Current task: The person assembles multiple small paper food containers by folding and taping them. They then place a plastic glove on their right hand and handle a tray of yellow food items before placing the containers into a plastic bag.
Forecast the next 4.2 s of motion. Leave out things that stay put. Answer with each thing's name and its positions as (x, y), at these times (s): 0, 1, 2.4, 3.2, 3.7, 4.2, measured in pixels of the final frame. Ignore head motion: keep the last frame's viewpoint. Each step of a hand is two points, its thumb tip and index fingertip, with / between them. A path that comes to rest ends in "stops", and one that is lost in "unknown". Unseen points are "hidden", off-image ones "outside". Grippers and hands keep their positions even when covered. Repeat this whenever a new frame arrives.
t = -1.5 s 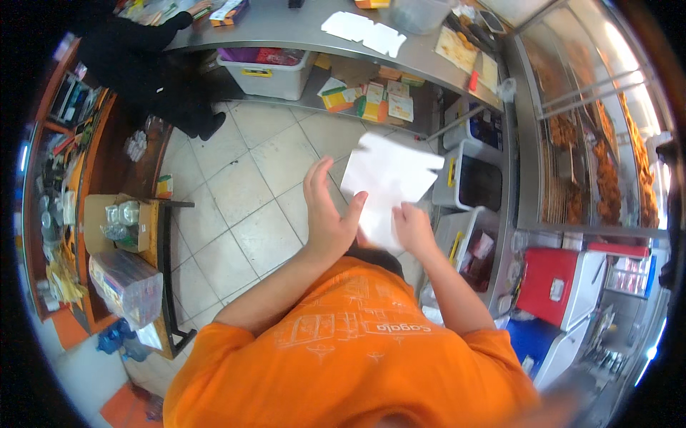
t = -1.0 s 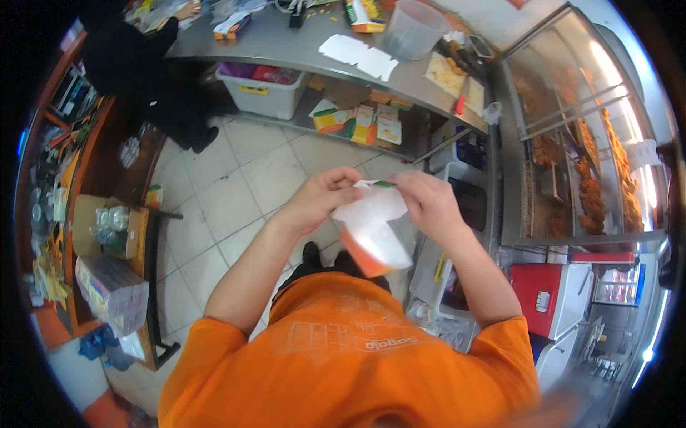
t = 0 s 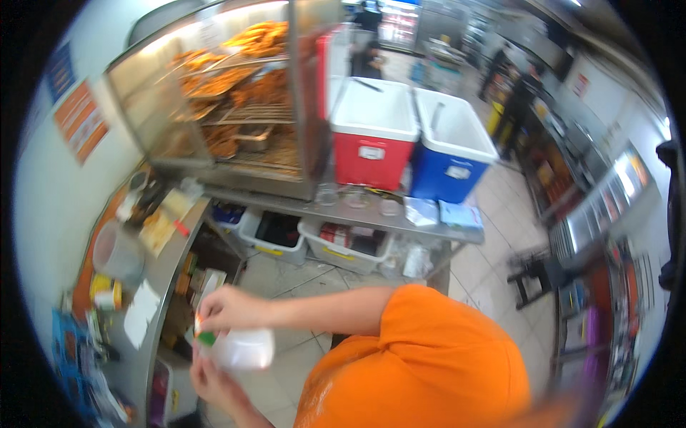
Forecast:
white paper food box with orange and green print: (236, 345) (322, 203) (236, 306) (155, 330) (109, 307) (156, 330)
left hand: (205, 357)/(205, 352) (289, 237)/(288, 232) (201, 311)/(189, 306) (142, 328)/(141, 329) (112, 303)/(108, 302) (151, 348)/(156, 349)
right hand: (204, 329)/(205, 329) (298, 224)/(282, 225) (202, 282)/(207, 288) (148, 313)/(149, 315) (111, 298)/(109, 297) (143, 323)/(143, 330)

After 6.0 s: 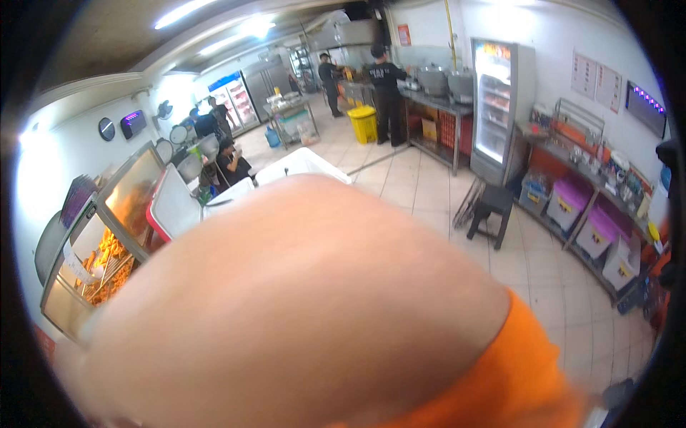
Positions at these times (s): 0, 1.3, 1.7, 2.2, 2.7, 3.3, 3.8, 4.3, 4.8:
white paper food box with orange and green print: hidden (362, 238) (331, 230) (313, 234) (342, 236) (345, 231) (335, 254) (336, 236) (370, 246)
left hand: (104, 380)/(97, 377) (360, 234)/(362, 229) (347, 230)/(349, 227) (333, 224)/(336, 222) (352, 237)/(355, 227) (346, 238)/(347, 232) (342, 234)/(344, 234) (342, 227)/(346, 225) (359, 244)/(356, 233)
right hand: (180, 414)/(163, 401) (386, 231)/(384, 228) (358, 233)/(354, 231) (343, 226)/(343, 225) (379, 218)/(383, 212) (353, 233)/(360, 222) (366, 230)/(365, 223) (354, 227)/(355, 224) (403, 251)/(400, 249)

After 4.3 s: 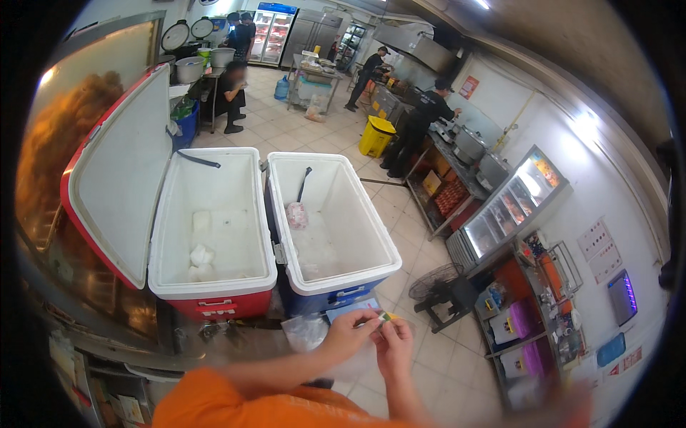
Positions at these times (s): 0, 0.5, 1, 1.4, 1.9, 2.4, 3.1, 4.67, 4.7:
white paper food box with orange and green print: (370, 337) (390, 350) (386, 395) (389, 367) (425, 352) (437, 329) (362, 349) hidden hidden
left hand: (377, 324)/(379, 319) (372, 335)/(373, 320) (367, 394)/(376, 384) (382, 355)/(381, 353) (400, 329)/(401, 322) (392, 313)/(393, 308) (343, 374)/(329, 364) unknown
right hand: (387, 326)/(388, 321) (417, 365)/(411, 358) (385, 384)/(372, 385) (401, 358)/(403, 353) (406, 333)/(408, 320) (401, 315)/(397, 305) (340, 371)/(331, 363) outside outside

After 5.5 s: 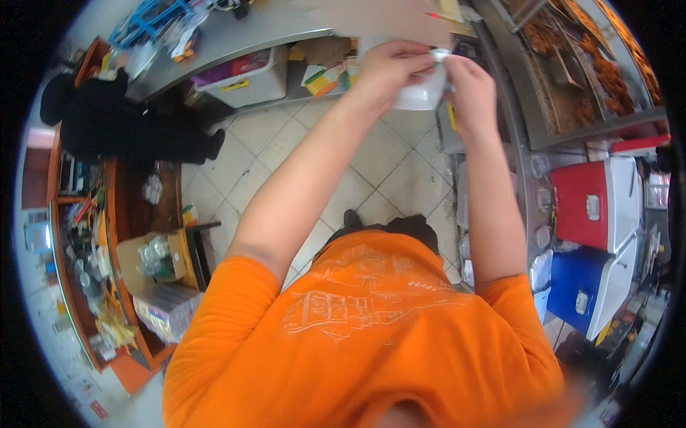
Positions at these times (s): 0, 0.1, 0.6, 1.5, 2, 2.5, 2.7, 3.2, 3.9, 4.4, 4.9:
white paper food box with orange and green print: (402, 53) (419, 49) (426, 63) (401, 122) (507, 182) (486, 220) (494, 207) (512, 189) (399, 309) outside (201, 410)
left hand: (429, 60)/(427, 54) (442, 60)/(438, 55) (450, 75)/(440, 65) (371, 84)/(368, 76) (471, 137)/(473, 119) (469, 176)/(471, 176) (472, 182)/(473, 179) (504, 192)/(506, 181) (376, 325)/(372, 310) outside (215, 424)/(210, 421)
right hand: (445, 60)/(438, 60) (450, 59)/(445, 60) (454, 70)/(447, 71) (414, 150)/(427, 160) (531, 127)/(534, 102) (502, 176)/(495, 161) (500, 154)/(506, 138) (509, 164)/(508, 161) (390, 299)/(378, 287) outside (207, 417)/(204, 417)

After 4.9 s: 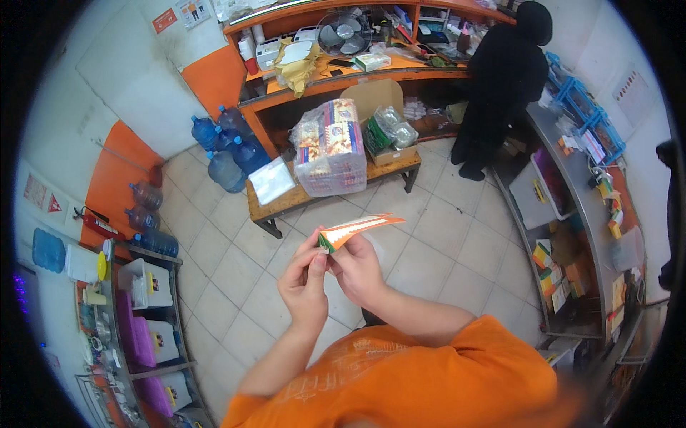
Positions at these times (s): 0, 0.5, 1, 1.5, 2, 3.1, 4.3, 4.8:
white paper food box with orange and green print: (352, 233) (340, 141) (294, 135) (288, 133) (300, 137) (403, 201) (559, 327) (561, 264)
left hand: (320, 256)/(323, 246) (303, 133)/(304, 121) (278, 102)/(279, 92) (267, 97)/(271, 97) (284, 90)/(285, 84) (425, 167)/(427, 164) (583, 318)/(583, 326) (595, 253)/(585, 258)
right hand: (329, 241)/(320, 230) (310, 127)/(297, 120) (279, 102)/(278, 99) (288, 85)/(293, 87) (305, 90)/(301, 92) (432, 184)/(429, 184) (576, 334)/(579, 337) (591, 305)/(588, 301)

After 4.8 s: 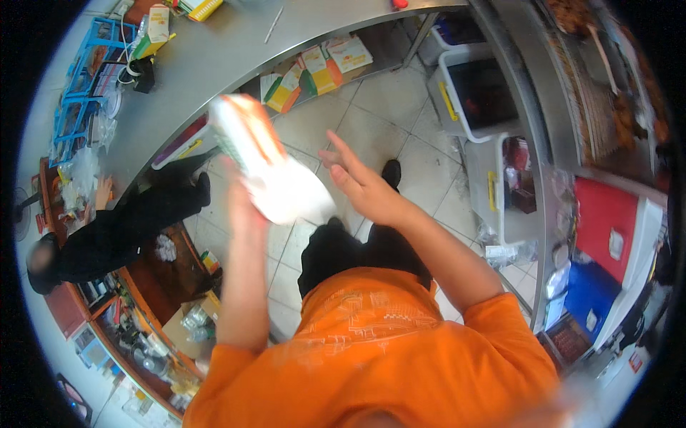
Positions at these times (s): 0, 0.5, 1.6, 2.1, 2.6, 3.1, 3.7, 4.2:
white paper food box with orange and green print: (268, 160) (166, 54) stops
brown cardboard box blank: (269, 51) (269, 51) (338, 156) (400, 134) (378, 161) (342, 192) (410, 169) (469, 178)
left hand: (221, 158)/(243, 152) (281, 121)/(275, 109) (326, 164)/(330, 155) (376, 117)/(380, 115) (296, 165)/(274, 103) (279, 265)/(274, 232) (337, 356)/(326, 346) (509, 358)/(510, 310)
right hand: (336, 171)/(329, 150) (361, 170)/(364, 170) (343, 151)/(354, 147) (433, 148)/(431, 134) (440, 167)/(402, 131) (378, 245)/(368, 197) (445, 344)/(446, 322) (525, 306)/(531, 276)

